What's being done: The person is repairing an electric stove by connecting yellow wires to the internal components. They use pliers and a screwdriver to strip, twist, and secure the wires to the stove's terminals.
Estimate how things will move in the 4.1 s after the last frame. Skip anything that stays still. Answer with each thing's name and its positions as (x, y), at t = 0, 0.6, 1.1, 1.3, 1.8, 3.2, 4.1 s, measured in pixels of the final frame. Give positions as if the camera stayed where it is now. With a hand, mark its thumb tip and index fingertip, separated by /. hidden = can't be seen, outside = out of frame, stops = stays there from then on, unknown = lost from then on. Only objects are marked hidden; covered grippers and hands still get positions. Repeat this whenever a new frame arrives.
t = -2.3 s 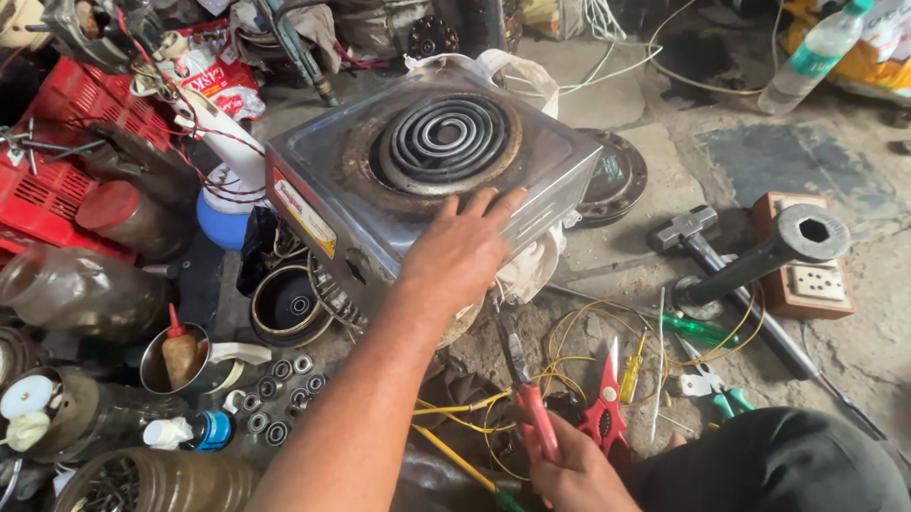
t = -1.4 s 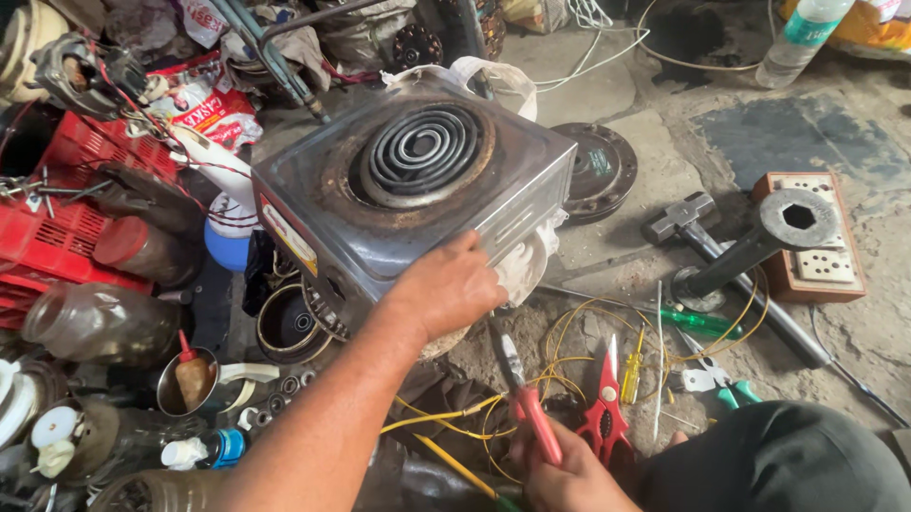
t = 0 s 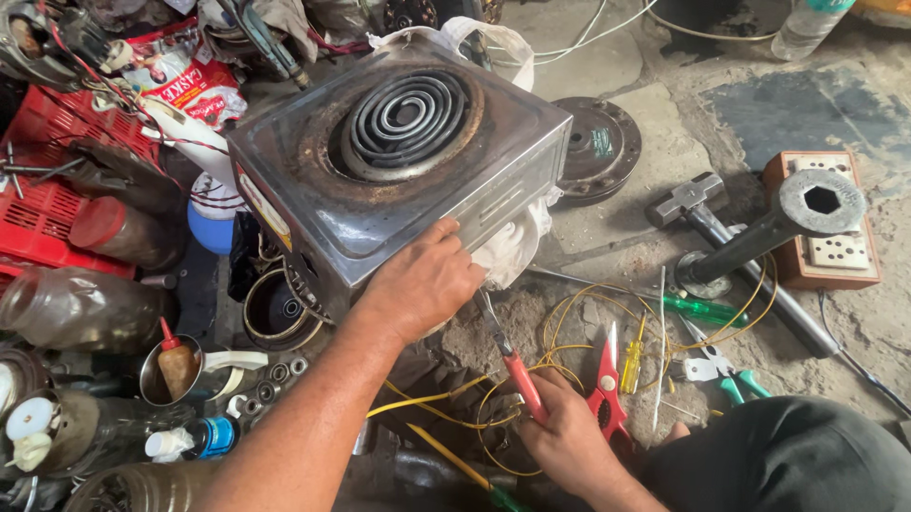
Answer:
red-handled pliers: (514, 363) (501, 375) (503, 371) (495, 369) (490, 379) (540, 352) (540, 352)
small yellow screwdriver: (633, 358) (633, 358) (633, 358) (633, 358) (633, 358) (565, 313) (446, 341)
left hand: (462, 276)/(463, 282) (463, 282)/(461, 286) (458, 282)/(461, 287) (456, 298)/(454, 305) (452, 292)/(448, 300) (408, 337)/(351, 274) (422, 304)/(362, 245)
right hand: (522, 422)/(511, 385) (511, 446)/(502, 429) (510, 453)/(495, 429) (509, 439)/(491, 407) (501, 461)/(484, 443) (559, 334)/(563, 329) (455, 351)/(460, 328)

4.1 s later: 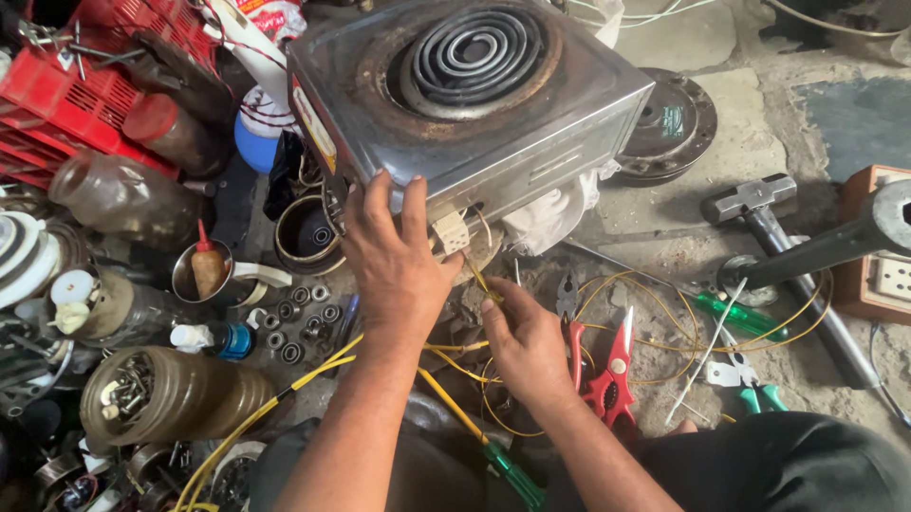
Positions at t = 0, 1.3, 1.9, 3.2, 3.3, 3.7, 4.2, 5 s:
small yellow screwdriver: (487, 290) (481, 271) (479, 270) (491, 295) (486, 284) (494, 300) (485, 274) (494, 295)
right hand: (488, 304)/(494, 283) (486, 276)/(481, 269) (477, 277)/(470, 277) (479, 283)/(465, 280) (475, 277)/(464, 273) (481, 277)/(467, 285) stops

